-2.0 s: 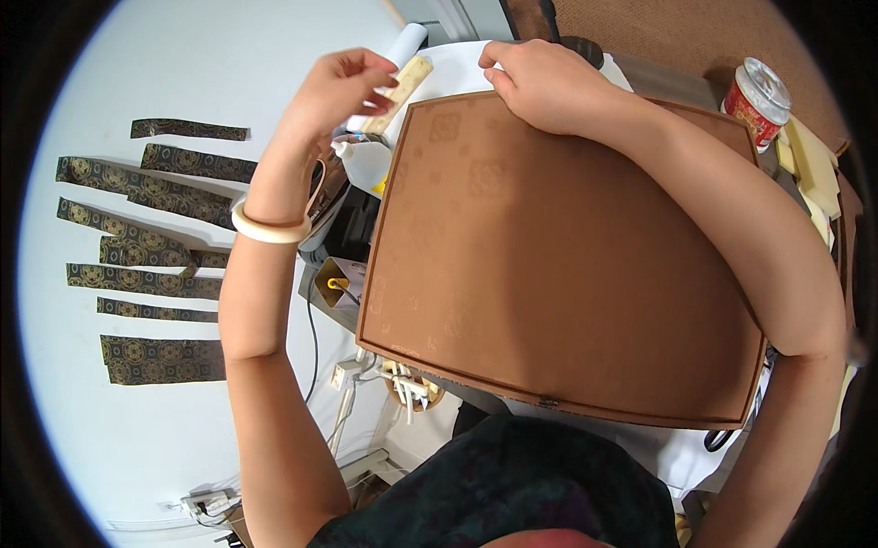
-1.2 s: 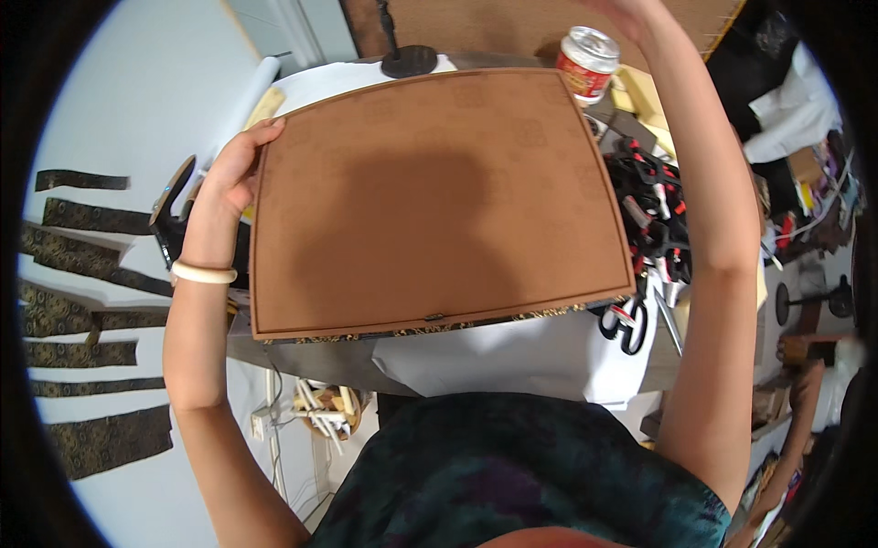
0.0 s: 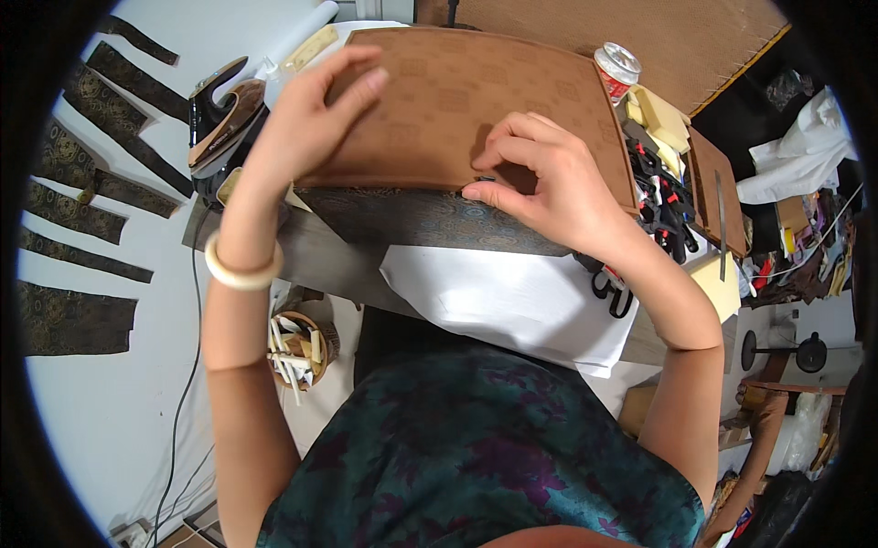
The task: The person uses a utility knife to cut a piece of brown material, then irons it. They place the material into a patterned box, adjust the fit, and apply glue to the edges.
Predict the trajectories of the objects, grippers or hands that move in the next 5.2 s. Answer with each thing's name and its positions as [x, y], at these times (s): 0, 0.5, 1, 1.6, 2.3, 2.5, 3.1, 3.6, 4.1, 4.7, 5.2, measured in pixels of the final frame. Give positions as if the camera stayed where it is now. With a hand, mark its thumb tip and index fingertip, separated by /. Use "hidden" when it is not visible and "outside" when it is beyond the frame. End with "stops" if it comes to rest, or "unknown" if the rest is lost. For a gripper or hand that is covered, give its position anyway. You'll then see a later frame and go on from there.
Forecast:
patterned box's brown hinged lid: [466, 110] [462, 109] [435, 39] [503, 3] outside outside outside [458, 54] [324, 63] stops
small brown fabric-covered block: hidden hidden [402, 96] [402, 96] [413, 83] [524, 41] [747, 177] [738, 194] [571, 169] [196, 322] [274, 308]
left hand: [383, 83]/[380, 59] [381, 191]/[387, 102] [357, 62]/[358, 27] outside outside outside outside [363, 10]/[347, 10] [551, 375]/[399, 111] [203, 362]/[214, 313] [258, 349]/[279, 315]
right hand: [483, 183]/[493, 165] [476, 180]/[497, 177] [533, 29]/[535, 27] [466, 135]/[423, 66] [485, 129]/[428, 68] [575, 128]/[593, 28] [702, 222]/[766, 222] [706, 237]/[749, 235] [486, 320]/[642, 227] [304, 56]/[302, 32] [289, 100]/[290, 68]

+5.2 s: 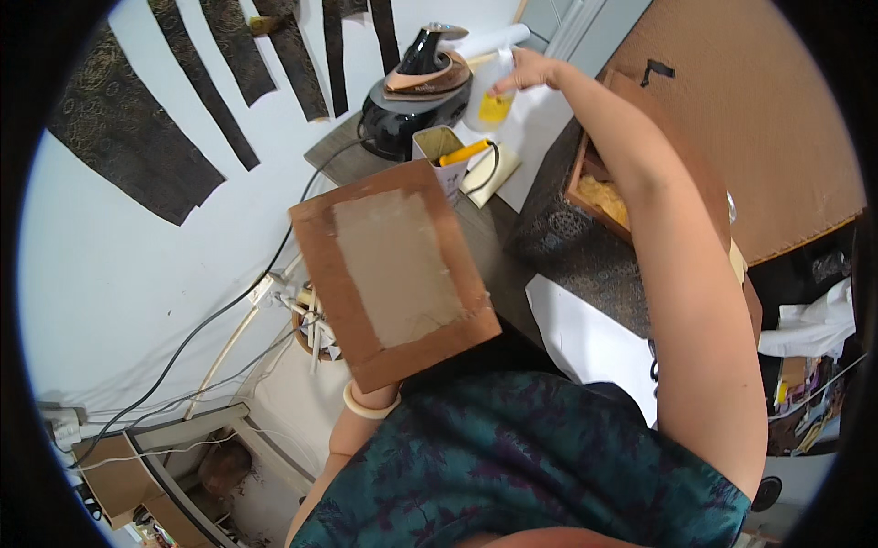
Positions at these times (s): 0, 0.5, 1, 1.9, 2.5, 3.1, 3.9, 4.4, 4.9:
small brown fabric-covered block: [395, 271] [537, 322] [601, 348] [601, 348] [575, 346] [573, 344] [561, 357] [599, 337] [602, 327]
glue bottle with yellow label: [491, 93] [749, 314] [656, 364] [632, 433] [625, 403] [626, 393] [660, 383] [669, 386] [648, 399]
left hand: [353, 303]/[394, 280] [492, 293]/[531, 307] [568, 317]/[570, 294] [686, 399]/[698, 375] [574, 370]/[589, 329] [574, 369]/[581, 321] [559, 301]/[577, 304] [579, 381]/[613, 349] [587, 346]/[621, 327]
right hand: [491, 94]/[493, 65] [792, 331]/[816, 273] [628, 377]/[672, 357] [631, 477]/[643, 410] [607, 431]/[653, 400] [613, 420]/[651, 394] [654, 405]/[687, 381] [639, 410]/[684, 379] [629, 427]/[655, 389]

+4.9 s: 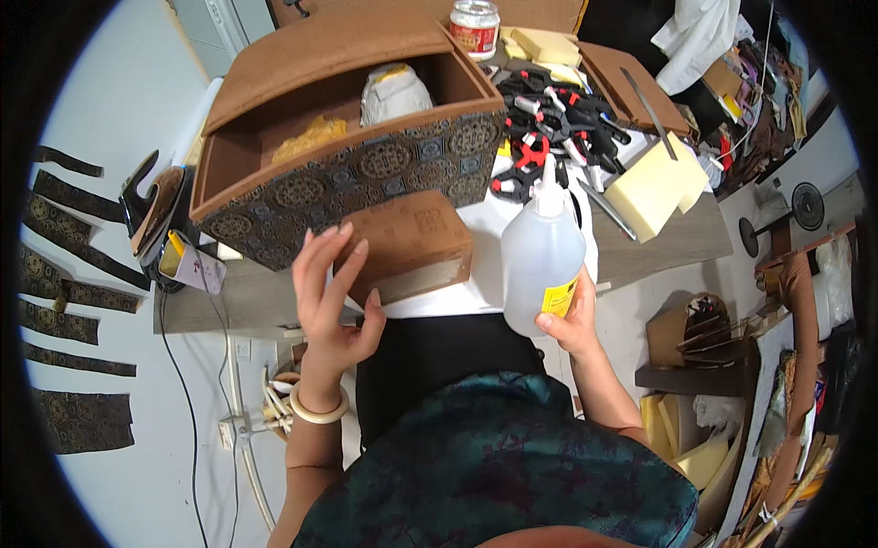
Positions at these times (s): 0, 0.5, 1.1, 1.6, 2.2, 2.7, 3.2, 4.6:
glue bottle with yellow label: [542, 263] [420, 368] [351, 371] [340, 380] [351, 380] [345, 376] [347, 384] [372, 380]
left hand: [366, 295]/[367, 249] [326, 336]/[336, 294] [256, 375]/[255, 346] [260, 370]/[268, 374] [235, 383]/[257, 359] [274, 373]/[278, 374] [263, 376]/[256, 362] [299, 410]/[309, 416]
right hand: [532, 318]/[542, 245] [461, 407]/[411, 347] [378, 407]/[347, 335] [366, 405]/[336, 342] [376, 412]/[348, 350] [370, 399]/[342, 340] [371, 410]/[341, 347] [397, 407]/[366, 356]

